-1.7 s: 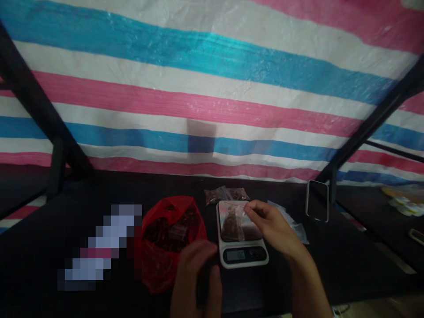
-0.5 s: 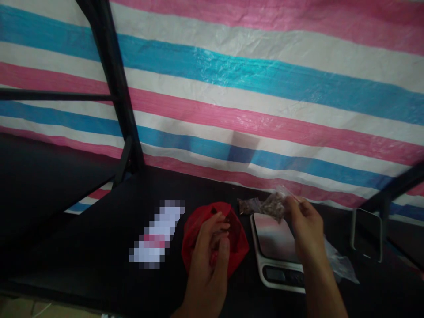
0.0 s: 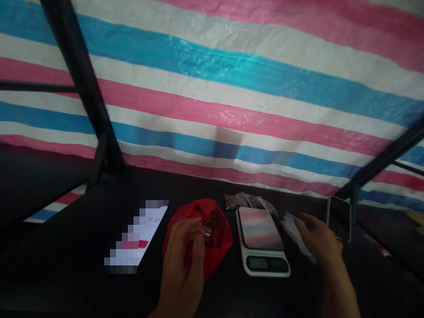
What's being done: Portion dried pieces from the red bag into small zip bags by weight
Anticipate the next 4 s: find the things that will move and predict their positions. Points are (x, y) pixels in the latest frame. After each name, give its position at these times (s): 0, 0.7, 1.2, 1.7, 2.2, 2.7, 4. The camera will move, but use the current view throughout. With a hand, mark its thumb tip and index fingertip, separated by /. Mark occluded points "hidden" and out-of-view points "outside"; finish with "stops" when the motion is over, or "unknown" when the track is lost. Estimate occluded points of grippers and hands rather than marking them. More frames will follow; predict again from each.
small clear zip bag: hidden (292, 219) (250, 257) (214, 275) (156, 252) (180, 257) hidden
small clear scoop cup: (206, 231) hidden hidden hidden (190, 238) (206, 225) (207, 231)
left hand: (197, 232)/(199, 222) (224, 246)/(231, 241) (236, 258)/(238, 232) (228, 299)/(210, 250) (164, 237)/(164, 219) (189, 240)/(193, 235) unknown
right hand: (291, 217)/(291, 215) (293, 220)/(293, 225) (229, 257)/(229, 269) (213, 264)/(224, 279) (201, 235)/(197, 230) (217, 230)/(202, 221) (218, 245)/(202, 235)

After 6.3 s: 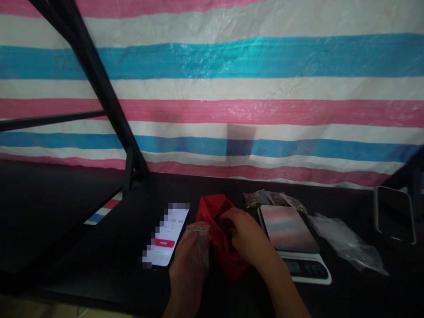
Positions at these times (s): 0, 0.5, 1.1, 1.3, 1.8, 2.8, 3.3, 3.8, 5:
small clear zip bag: (191, 244) (190, 239) (218, 232) (220, 233) (218, 231) (188, 228) (194, 234) (193, 235) (210, 236)
red plastic bag of dried pieces: (222, 234) (221, 237) (221, 237) (221, 237) (221, 237) (221, 237) (221, 240) (221, 242) (217, 244)
small clear scoop cup: (227, 226) (221, 224) (224, 221) (227, 223) (223, 224) (221, 225) (223, 225) (222, 228) (212, 230)
right hand: (236, 231)/(218, 222) (226, 231)/(217, 220) (230, 229)/(219, 216) (235, 231)/(214, 221) (229, 226)/(210, 224) (234, 226)/(219, 219) (227, 234)/(212, 227) (225, 236)/(206, 226) (218, 232)/(194, 223)

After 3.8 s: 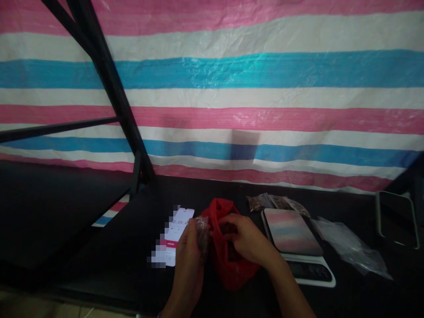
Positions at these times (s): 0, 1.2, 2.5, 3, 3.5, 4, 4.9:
small clear zip bag: (201, 236) (217, 237) (220, 236) (185, 236) (196, 255) (218, 242) (195, 236)
red plastic bag of dried pieces: (228, 243) (226, 245) (237, 237) (232, 236) (226, 236) (232, 236) (227, 238)
small clear scoop cup: (228, 230) (221, 230) (245, 225) (259, 218) (225, 233) (246, 233) (228, 240)
left hand: (198, 216)/(206, 220) (219, 238)/(218, 223) (220, 233)/(224, 209) (194, 224)/(193, 223) (204, 235)/(202, 228) (213, 238)/(221, 223) (211, 228)/(207, 223)
right hand: (232, 238)/(213, 228) (226, 233)/(203, 224) (253, 226)/(230, 226) (263, 223)/(243, 218) (234, 238)/(213, 226) (258, 240)/(236, 226) (240, 244)/(221, 232)

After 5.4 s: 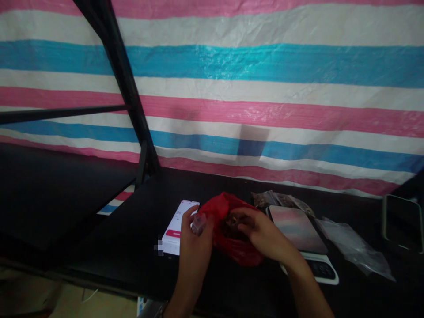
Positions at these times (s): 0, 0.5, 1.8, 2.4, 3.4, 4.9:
small clear zip bag: (214, 230) (228, 234) (210, 225) (209, 234) (229, 227) (238, 220)
small clear scoop cup: (237, 222) (245, 219) (246, 222) (235, 226) (234, 221) hidden
right hand: (238, 227)/(225, 215) (248, 227)/(238, 212) (256, 228)/(238, 220) (243, 230)/(225, 221) (248, 220)/(226, 218) (246, 210)/(240, 212)

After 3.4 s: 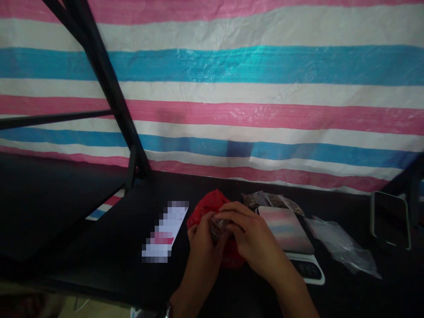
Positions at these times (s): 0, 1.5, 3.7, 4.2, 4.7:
small clear zip bag: (217, 230) (222, 223) (283, 226) (287, 227) (266, 236)
left hand: (223, 229)/(216, 216) (213, 219)/(216, 212) unknown
right hand: (231, 223)/(208, 222) (228, 212)/(223, 215) (307, 210)/(298, 209) (297, 213)/(295, 214) (265, 213)/(263, 199)

